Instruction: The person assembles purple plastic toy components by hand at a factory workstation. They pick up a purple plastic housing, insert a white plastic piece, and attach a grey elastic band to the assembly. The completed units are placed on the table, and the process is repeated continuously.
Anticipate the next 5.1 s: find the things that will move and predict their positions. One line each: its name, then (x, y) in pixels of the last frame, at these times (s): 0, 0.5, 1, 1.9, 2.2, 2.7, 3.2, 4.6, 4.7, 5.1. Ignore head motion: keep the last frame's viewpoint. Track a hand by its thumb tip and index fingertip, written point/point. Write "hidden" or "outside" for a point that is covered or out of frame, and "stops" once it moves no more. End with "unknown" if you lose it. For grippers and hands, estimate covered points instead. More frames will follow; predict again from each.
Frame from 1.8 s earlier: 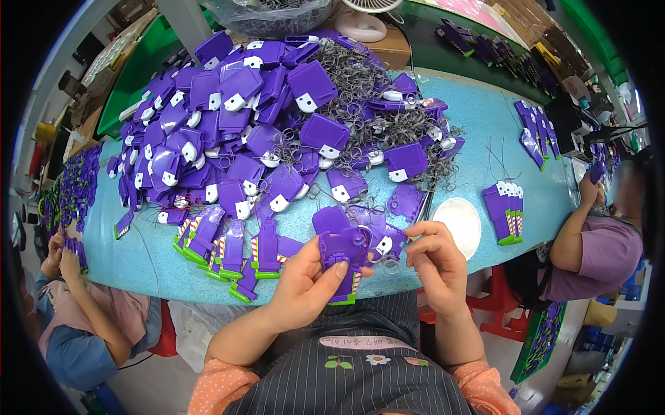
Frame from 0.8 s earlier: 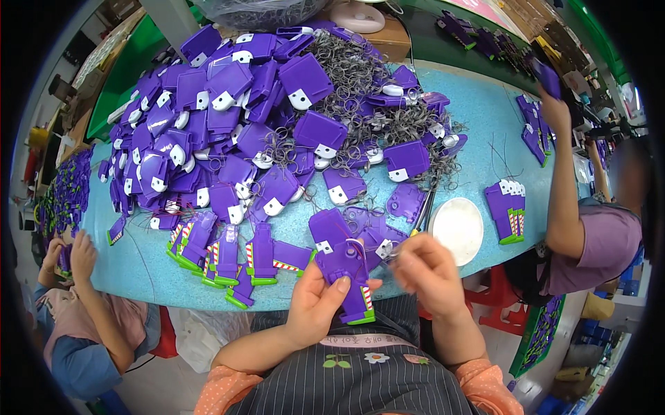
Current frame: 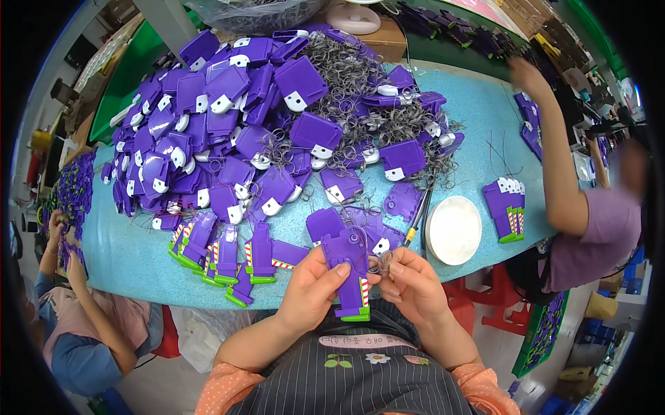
purple housing half: (345, 250) (349, 252) (352, 255) (252, 201) (266, 243) (300, 267) (312, 280) (359, 321) (363, 327) (335, 329)
purple striped toy leg with green foot: (353, 299) (351, 303) (353, 306) (286, 252) (296, 292) (319, 310) (327, 319) (346, 346) (345, 348) (337, 354)
purple cover with white corner: (386, 241) (386, 241) (386, 241) (386, 241) (386, 241) (386, 241) (386, 241) (386, 241) (386, 241) (357, 250)
grey metal spring: hidden hidden hidden hidden hidden (407, 245) (422, 252) (379, 314) (384, 324) (352, 323)
tangled grey metal springs: (379, 266) (381, 270) (395, 275) (388, 209) (389, 208) hidden hidden hidden hidden hidden
left hand: (347, 263)/(358, 245) (350, 264)/(363, 247) (350, 263)/(365, 247) (256, 217)/(260, 194) (278, 260)/(282, 231) (308, 283)/(316, 260) (315, 296)/(322, 273) (355, 336)/(369, 314) (358, 342)/(372, 323) (337, 342)/(351, 318)
right hand: (395, 268)/(389, 264) (397, 266)/(394, 259) (411, 257)/(403, 260) (391, 212)/(393, 202) (401, 221)/(405, 216) (403, 263)/(404, 249) (435, 252)/(441, 249) (390, 314)/(396, 306) (391, 321)/(399, 311) (366, 265)/(383, 239)

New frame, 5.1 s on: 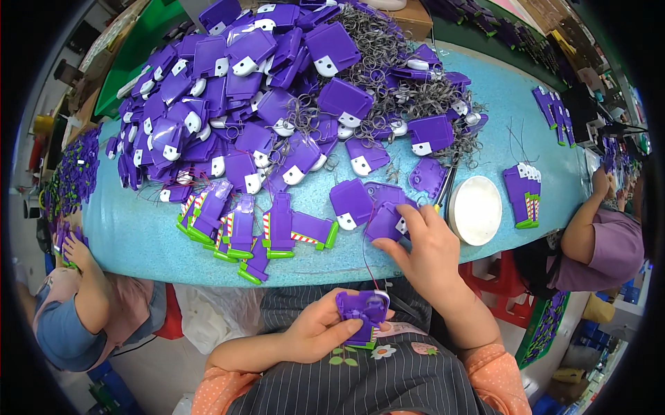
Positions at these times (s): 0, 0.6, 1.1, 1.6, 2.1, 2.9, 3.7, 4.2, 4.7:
purple housing half: (362, 307) (365, 306) (367, 298) (376, 325) (356, 320) (484, 262) (527, 182) hidden hidden
purple striped toy leg with green foot: (362, 334) (364, 341) (366, 335) (372, 336) (387, 324) (469, 278) (523, 209) stops
purple cover with white corner: (387, 223) (374, 302) (374, 293) (379, 315) (356, 309) (486, 255) (516, 179) stops
purple housing half: hidden hidden hidden hidden hidden hidden (375, 304) (321, 264) (278, 260)
purple cover with white corner: (350, 203) (350, 203) (350, 203) (350, 203) (350, 203) (350, 203) (380, 304) (371, 274) (370, 249)
purple striped toy leg with green foot: (313, 230) (313, 230) (313, 230) (313, 230) (313, 230) (313, 230) (313, 230) (313, 230) (352, 223)
left hand: (358, 322)/(373, 297) (368, 327)/(377, 293) (372, 311)/(371, 299) (374, 331)/(376, 311) (353, 324)/(358, 306) (367, 282)/(381, 246) (365, 308)/(377, 275) (307, 277)/(310, 254) (270, 261)/(280, 240)
right hand: (388, 242)/(407, 215) (388, 302)/(379, 281) (383, 294)/(387, 266) (385, 325)/(397, 313) (397, 342)/(395, 329) (488, 270)/(496, 251) (371, 328)/(379, 269) (362, 289)/(380, 244) (388, 243)/(391, 231)

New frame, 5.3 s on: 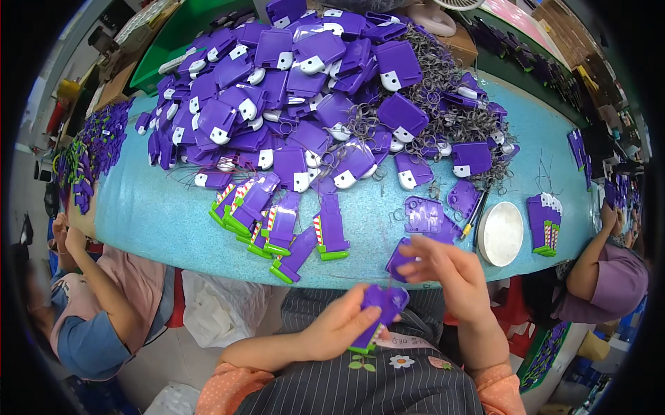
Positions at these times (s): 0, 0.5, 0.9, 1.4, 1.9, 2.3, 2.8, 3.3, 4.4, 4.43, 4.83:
purple housing half: (384, 302) (373, 281) (380, 290) (405, 321) (393, 312) (386, 302) (358, 289) (415, 281) (429, 291) (428, 292) (423, 315)
purple striped toy leg with green foot: (367, 335) (375, 319) (379, 323) (381, 327) (382, 331) (384, 334) (363, 323) (415, 326) (423, 326) (422, 326) (399, 335)
grey metal spring: (397, 216) (397, 216) (397, 216) (397, 216) (397, 216) (397, 216) (421, 254) (446, 299) (451, 292) (451, 294) (444, 312)
left hand: (377, 308)/(387, 293) (371, 295)/(385, 271) (377, 308)/(386, 282) (387, 327)/(401, 305) (388, 323)/(392, 300) (383, 320)/(392, 299) (358, 303)/(369, 281) (410, 297)/(421, 275) (422, 311)/(437, 283) (421, 310)/(435, 283) (411, 327)/(423, 312)
right hand: (428, 252)/(410, 241) (410, 287)/(415, 277) (406, 287)/(413, 277) (416, 259)/(414, 254) (404, 315)/(399, 297) (410, 309)/(403, 304) (388, 217)/(411, 221) (452, 295)/(449, 294) (459, 296)/(458, 292) (456, 296)/(455, 293) (452, 313)/(458, 304)

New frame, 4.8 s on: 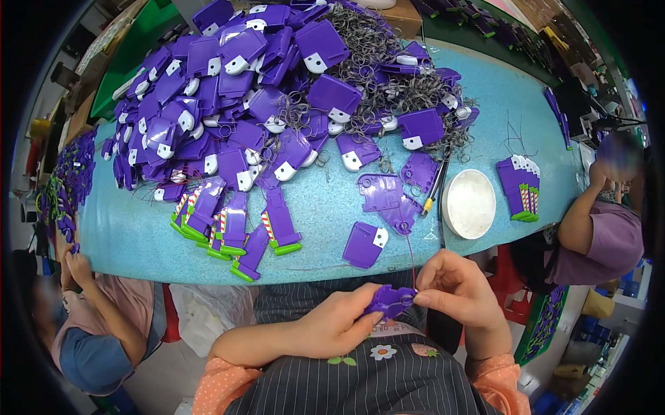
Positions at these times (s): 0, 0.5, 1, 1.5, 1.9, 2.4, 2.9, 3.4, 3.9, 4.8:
purple housing half: (391, 301) (337, 291) (353, 302) (362, 298) (359, 307) (338, 281) (339, 280) (481, 236) (506, 178) hidden
purple cover with white corner: (365, 245) (392, 250) (355, 297) (366, 293) (363, 301) (343, 274) (341, 275) (485, 233) (507, 174) (503, 174)
purple striped toy leg with green foot: (362, 324) (341, 335) (350, 339) (354, 338) (357, 329) (371, 299) (368, 296) (468, 262) (516, 198) (517, 204)
grey metal spring: (407, 298) (345, 280) hidden hidden hidden hidden hidden hidden hidden hidden
purple housing half: hidden hidden hidden hidden hidden hidden hidden hidden (289, 213) (240, 258)
purple cover with white corner: hidden hidden hidden hidden hidden hidden hidden hidden (306, 198) (340, 219)
left hand: (378, 315)/(391, 297) (339, 317)/(347, 283) (356, 326)/(363, 291) (357, 313)/(365, 298) (354, 320)/(359, 299) (338, 285)/(339, 265) (349, 290)/(349, 276) (332, 241)/(313, 195) (288, 229)/(287, 202) (236, 260)/(241, 245)
right hand: (420, 297)/(426, 287) (394, 257)/(402, 244) (366, 296)/(357, 275) (376, 295)/(382, 254) (371, 311)/(382, 301) (376, 303)/(382, 281) (370, 307)/(372, 299) (484, 248)/(495, 230) (517, 185)/(534, 178) (321, 270)/(304, 219)

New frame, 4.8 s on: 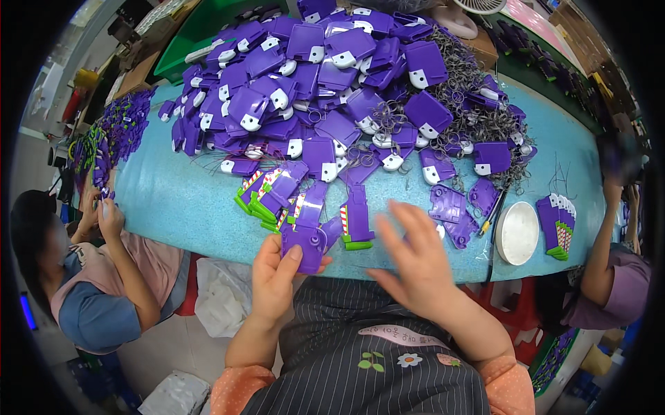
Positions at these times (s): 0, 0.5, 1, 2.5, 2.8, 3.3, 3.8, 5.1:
purple housing half: (303, 247) (370, 234) (385, 282) (401, 285) (392, 273) (394, 269) (416, 275) (429, 310)
purple cover with white corner: (408, 226) (418, 237) stops
purple striped toy leg with green foot: (330, 231) (391, 284) (367, 316) hidden (404, 312) (408, 305) (431, 305) hidden
grey metal spring: hidden hidden hidden hidden hidden (475, 204) (453, 287) (448, 308)
left hand: (301, 248)/(306, 235) (360, 246)/(376, 230) (381, 286)/(389, 278) (397, 298)/(400, 273) (395, 294)/(400, 266) (394, 282)/(403, 256) (416, 287)/(424, 263) (418, 325)/(433, 305)
right hand: (382, 271)/(384, 219) (406, 315)/(399, 291) (414, 228)/(403, 214) (413, 287)/(410, 270) (408, 284)/(401, 275) (475, 204)/(485, 208) (454, 289)/(456, 282) (461, 308)/(465, 300)

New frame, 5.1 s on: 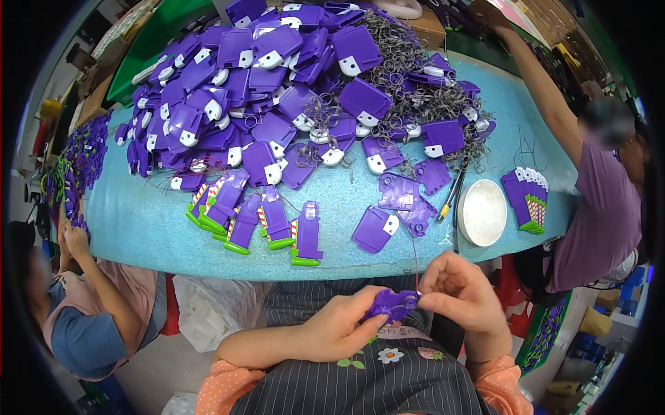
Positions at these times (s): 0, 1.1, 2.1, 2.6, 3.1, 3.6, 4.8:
purple housing half: (392, 304) (362, 304) (367, 313) (352, 288) (372, 293) (515, 181) (518, 190)
purple cover with white corner: (375, 229) (367, 299) (371, 307) (354, 282) (374, 288) (520, 176) (514, 185)
purple striped toy leg with green foot: hidden (359, 340) (368, 317) (373, 304) (468, 251) (529, 204) (525, 218)
purple housing half: hidden hidden hidden hidden hidden (252, 158) (201, 249)
left hand: (382, 321)/(395, 298) (363, 330)/(375, 294) (370, 319)/(377, 303) (354, 293)/(355, 281) (372, 301)/(361, 272) (258, 172)/(251, 148) (208, 252)/(218, 237)
right hand: (423, 301)/(428, 291) (379, 301)/(370, 281) (380, 316)/(392, 301) (374, 316)/(379, 307) (388, 296)/(395, 280) (525, 190)/(534, 181) (346, 272)/(354, 222)

